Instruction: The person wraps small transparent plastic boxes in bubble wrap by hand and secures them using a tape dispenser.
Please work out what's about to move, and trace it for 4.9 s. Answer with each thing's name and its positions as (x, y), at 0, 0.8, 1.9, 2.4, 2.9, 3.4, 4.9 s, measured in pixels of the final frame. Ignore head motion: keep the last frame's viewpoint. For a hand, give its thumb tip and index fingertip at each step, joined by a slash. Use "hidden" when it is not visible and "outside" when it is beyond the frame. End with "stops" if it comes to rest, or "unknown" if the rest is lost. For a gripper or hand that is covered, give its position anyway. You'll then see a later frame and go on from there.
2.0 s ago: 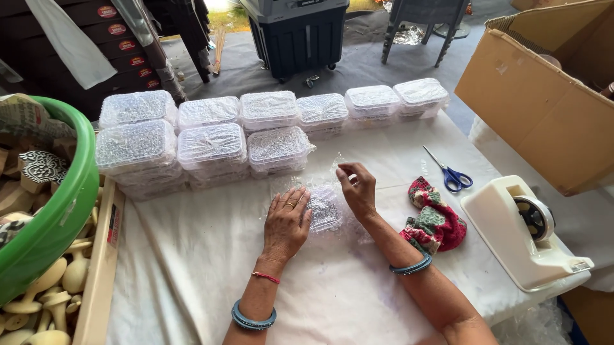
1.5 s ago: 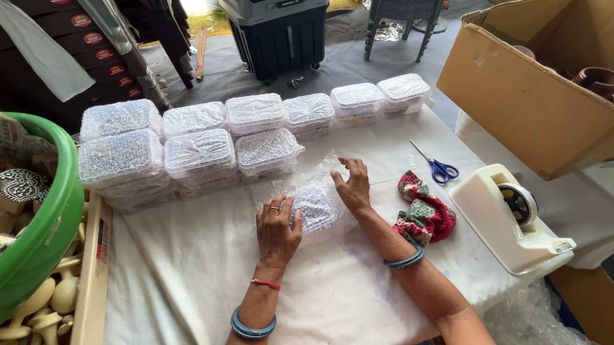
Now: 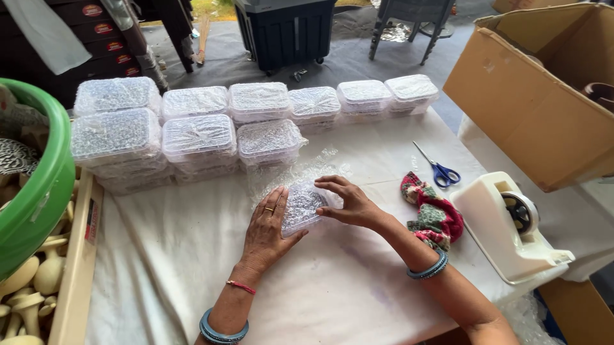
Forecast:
small clear plastic box: (302, 208) (301, 208) (307, 211) (315, 207) (314, 221) (313, 206) (313, 193)
bubble wrap sheet: (300, 197) (300, 200) (307, 208) (315, 206) (316, 231) (316, 220) (310, 201)
left hand: (308, 233)/(287, 190) (303, 237)/(273, 185) (292, 213)/(278, 204) (310, 231)/(279, 190) (289, 209)/(294, 217) (271, 204)/(260, 195) (290, 193)/(287, 191)
right hand: (318, 214)/(315, 186) (317, 231)/(312, 177) (322, 212)/(328, 195) (342, 220)/(336, 182) (338, 202)/(351, 211) (336, 184)/(345, 200) (338, 224)/(336, 213)

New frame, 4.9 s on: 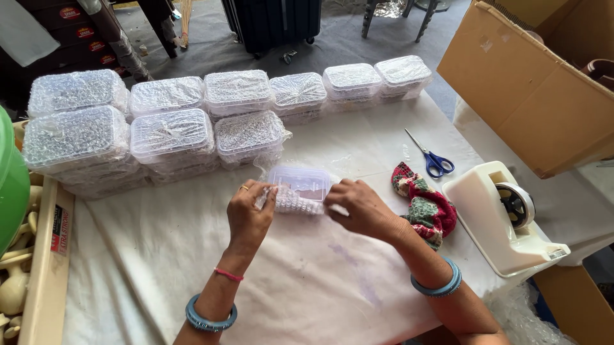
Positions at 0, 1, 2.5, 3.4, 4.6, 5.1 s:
bubble wrap sheet: (298, 197) (292, 188) (290, 187) (292, 189) stops
left hand: (277, 190)/(273, 187) (310, 201)/(306, 184) (325, 213)/(310, 177) (318, 214)/(312, 182) (315, 208)/(311, 180) (318, 212)/(312, 183)
right hand: (328, 220)/(326, 209) (317, 204)/(312, 191) (328, 197)/(329, 166) (329, 190)/(331, 174) (319, 205)/(315, 191) (341, 176)/(349, 160)

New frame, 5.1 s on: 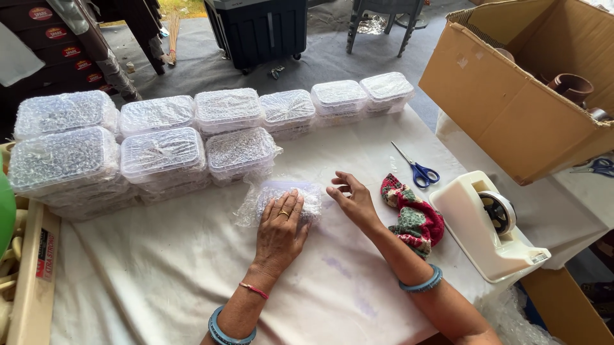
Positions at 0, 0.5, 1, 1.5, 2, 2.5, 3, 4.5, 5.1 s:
small clear plastic box: (290, 200) (288, 200) (284, 206) (292, 206) (290, 207) (291, 207) (291, 208) (292, 212) (289, 213)
left hand: (308, 225)/(301, 196) (307, 225)/(302, 197) (307, 229)/(303, 203) (311, 235)/(307, 205) (315, 234)/(306, 204) (317, 239)/(308, 208) (324, 242)/(312, 215) (324, 243)/(311, 211) (321, 231)/(305, 208)
right hand: (329, 189)/(336, 173) (305, 176)/(307, 176) (309, 201)/(307, 197) (324, 182)/(325, 178) (297, 186)/(299, 184) (297, 183)/(299, 183) (297, 186)/(300, 190) (303, 194)/(300, 182) (314, 207)/(303, 186)

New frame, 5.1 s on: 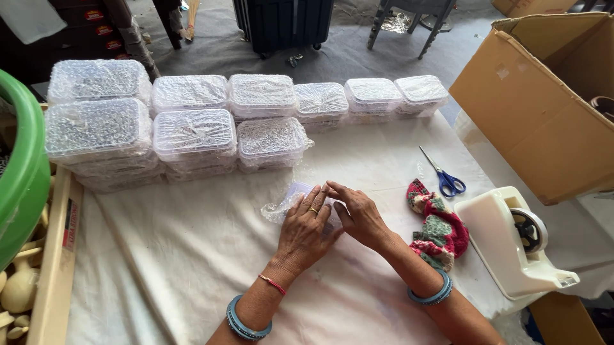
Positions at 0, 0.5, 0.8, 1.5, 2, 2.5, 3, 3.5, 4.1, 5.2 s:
bubble wrap sheet: (305, 207) (311, 208) (313, 207) (319, 202) (315, 206) (316, 206) (311, 207) (315, 205) (315, 206) (316, 198)
left hand: (343, 228)/(329, 203) (323, 209)/(323, 188) (321, 210)/(325, 188) (324, 209)/(316, 185) (322, 211)/(317, 184) (321, 211)/(313, 196) (318, 212)/(315, 193) (319, 208)/(315, 197) (315, 208)/(314, 199) (310, 201)/(308, 193)
right hand: (337, 203)/(330, 181) (328, 213)/(329, 172) (327, 211)/(332, 172) (341, 226)/(335, 178) (332, 231)/(319, 195) (334, 229)/(322, 192) (331, 228)/(318, 193) (329, 215)/(328, 199) (328, 215)/(325, 200) (562, 246)/(563, 241)

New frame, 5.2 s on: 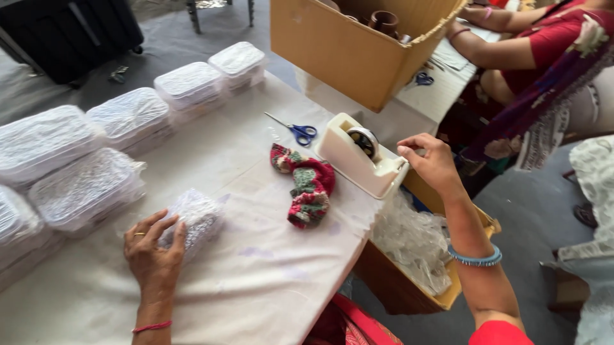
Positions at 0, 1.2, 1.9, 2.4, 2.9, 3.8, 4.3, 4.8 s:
strip of clear tape: hidden (408, 159) (414, 167) (419, 173) (218, 210) (187, 213) stops
left hand: (182, 227)/(176, 220) (178, 230)/(172, 222) (183, 222)/(177, 216) (191, 220)/(185, 214) (192, 222)/(186, 214) stops
right hand: (400, 148)/(400, 143) (415, 162)/(415, 165) (420, 168)/(419, 169) (425, 174)/(427, 174) (232, 204)/(237, 206) (198, 206)/(211, 204) (196, 208)/(210, 205) (197, 212)/(206, 207)

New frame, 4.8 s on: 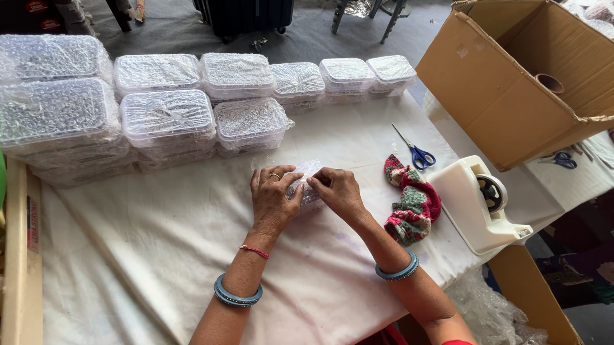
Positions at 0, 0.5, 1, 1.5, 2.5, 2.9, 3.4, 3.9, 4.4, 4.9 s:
strip of clear tape: (306, 178) (312, 178) (312, 178) (311, 180) (316, 178) stops
left hand: (301, 188)/(301, 177) (302, 187)/(301, 176) (302, 186)/(301, 175) (303, 187)/(302, 177) (299, 186)/(300, 177) (298, 187)/(300, 177) (299, 192)/(301, 181) (299, 193)/(301, 182) (298, 193)/(300, 183) (268, 174)/(261, 162)
right hand: (309, 180)/(314, 179) (313, 181)/(317, 170) (312, 182)/(319, 174) (312, 182)/(319, 181) (315, 181)/(326, 162) (318, 181)/(327, 178) (322, 175)/(330, 182) (320, 178)/(330, 181) (317, 178)/(329, 181) (318, 166)/(319, 159)

